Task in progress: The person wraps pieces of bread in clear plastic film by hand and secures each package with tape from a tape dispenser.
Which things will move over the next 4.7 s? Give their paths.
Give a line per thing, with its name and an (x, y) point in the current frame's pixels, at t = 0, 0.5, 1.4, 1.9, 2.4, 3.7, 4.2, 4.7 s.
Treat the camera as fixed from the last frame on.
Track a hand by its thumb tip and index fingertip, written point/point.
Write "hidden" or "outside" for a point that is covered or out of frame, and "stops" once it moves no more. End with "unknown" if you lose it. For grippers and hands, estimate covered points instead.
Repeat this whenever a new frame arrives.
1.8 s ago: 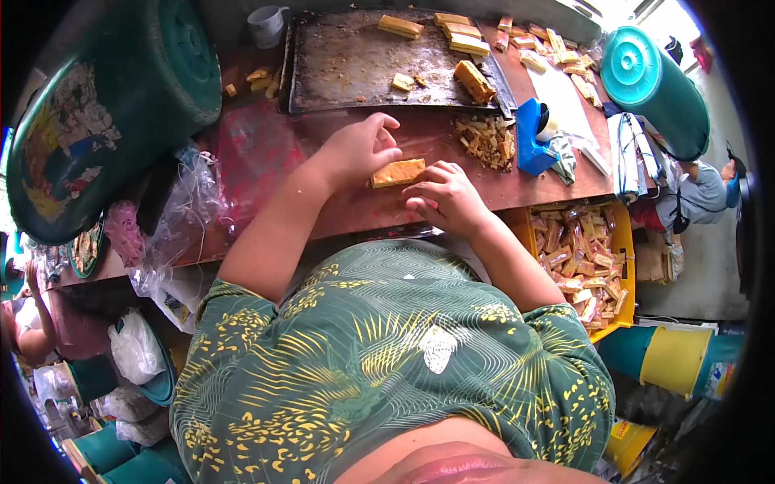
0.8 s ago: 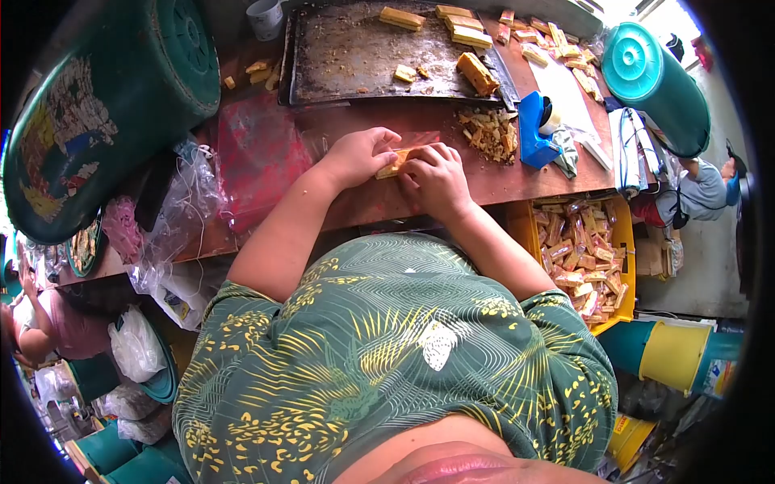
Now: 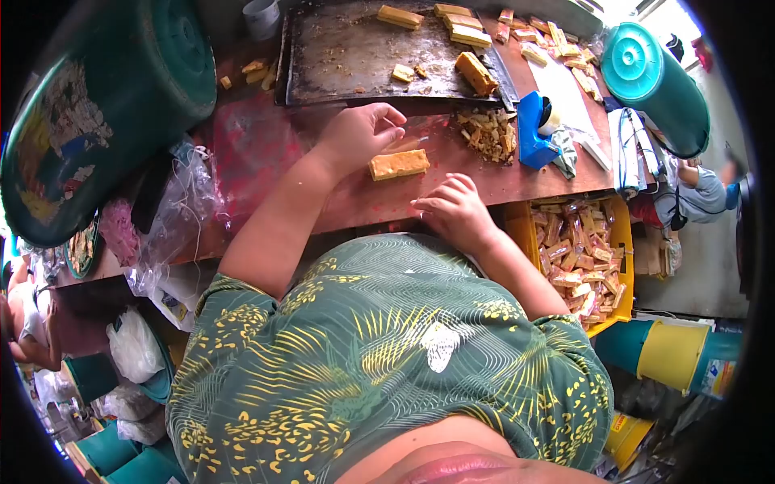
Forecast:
golden bread piece: (398, 165) (405, 162) (398, 166) (396, 168) (396, 168) (414, 176) stops
clear plastic film sheet: (409, 138) (408, 150) (399, 156) (396, 165) (396, 166) (415, 175) stops
left hand: (397, 132)/(397, 125) (396, 164)/(409, 124) (372, 166)/(375, 159) (357, 161)/(352, 155) (356, 161)/(359, 158) (413, 199)/(417, 152) (414, 199)/(416, 153) unknown
right hand: (422, 219)/(417, 203) (418, 165)/(416, 144) (423, 164)/(422, 158) (432, 164)/(434, 160) (430, 174)/(427, 170) (564, 144)/(567, 135) (552, 144)/(551, 138) (552, 138)/(551, 135)

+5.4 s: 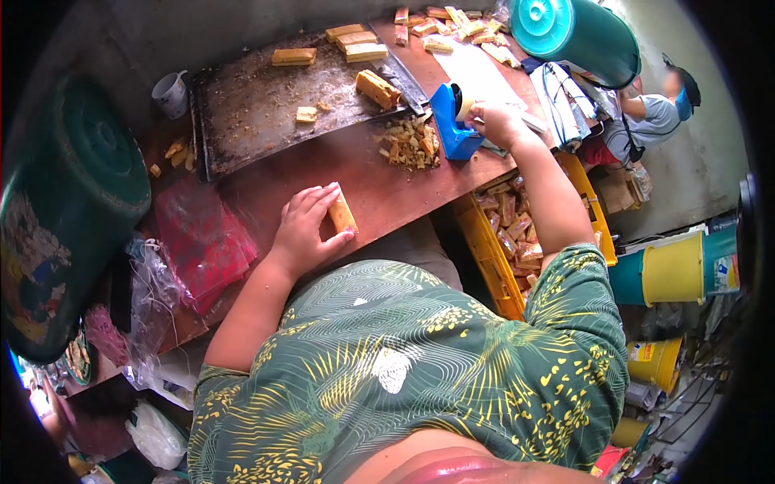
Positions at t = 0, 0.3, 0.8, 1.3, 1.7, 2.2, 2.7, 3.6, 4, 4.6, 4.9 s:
left hand: (349, 235)/(336, 192) (348, 236)/(333, 193) (349, 239)/(335, 195) (349, 239)/(335, 195) (348, 239)/(333, 193) (347, 235)/(334, 190) (346, 235)/(334, 192) (336, 192)/(327, 164) (311, 190)/(309, 172) (250, 218)/(237, 219) (243, 216)/(235, 216)
right hand: (472, 126)/(473, 120) (469, 123)/(473, 120) (488, 110)/(490, 109) (482, 159)/(484, 159) (488, 154)/(478, 148) (466, 149)/(466, 154) (472, 159)/(479, 165) (343, 223)/(349, 205) (341, 229)/(347, 214) (293, 63)/(290, 38) (301, 64)/(296, 46)

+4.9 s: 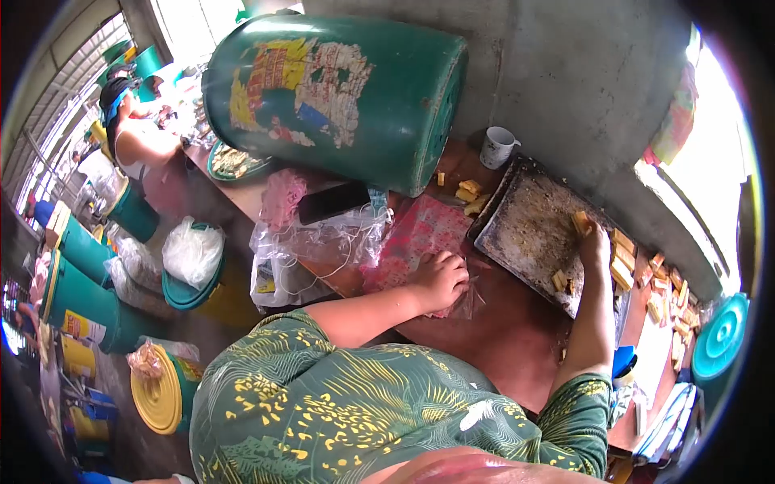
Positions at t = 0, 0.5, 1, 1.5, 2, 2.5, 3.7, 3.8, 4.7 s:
golden bread piece: (584, 225) (581, 347) (549, 358) (532, 345) (528, 342) (509, 338) (504, 351) stops
clear plastic film sheet: (463, 296) (475, 271) (494, 356) (494, 344) (508, 340) (518, 328) (523, 337) (518, 335) (515, 349)
left hand: (465, 288)/(461, 280) (470, 274)/(472, 279) (508, 340)/(503, 322) (495, 319)/(494, 313) (482, 335)/(498, 323) (479, 341)/(499, 315) (514, 325)/(540, 318) (504, 329)/(537, 318) (507, 344)/(529, 328)
right hand: (583, 235)/(592, 218) (575, 360)/(590, 342) (546, 374)/(555, 356) (529, 357)/(536, 341) (524, 350)/(532, 334) (506, 354)/(519, 332) (530, 354)/(535, 351) (528, 350)/(534, 347) (519, 362)/(522, 356)

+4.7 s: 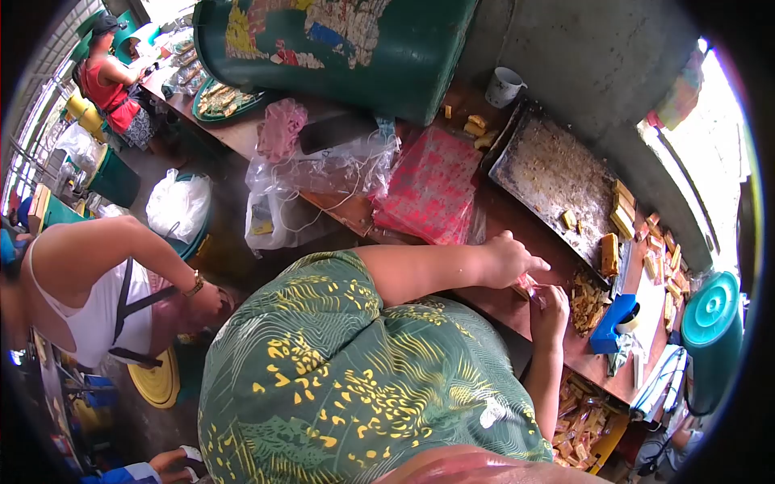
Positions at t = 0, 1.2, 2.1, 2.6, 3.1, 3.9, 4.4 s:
golden bread piece: (524, 286) (521, 283) (545, 272) (526, 287) stops
clear plastic film sheet: (529, 286) (521, 282) (545, 273) (526, 288) stops
left hand: (523, 279)/(543, 264) (501, 262)/(499, 254) (534, 266)/(539, 254) (518, 308)/(536, 273) (518, 308)/(536, 275) (519, 305)/(534, 276) (515, 288)/(535, 275)
right hand: (534, 299)/(537, 293) (543, 302)/(549, 300) (524, 311)/(551, 289) (527, 302)/(529, 296) (617, 350)/(615, 346) (580, 331)/(579, 332) (528, 289)/(541, 279)

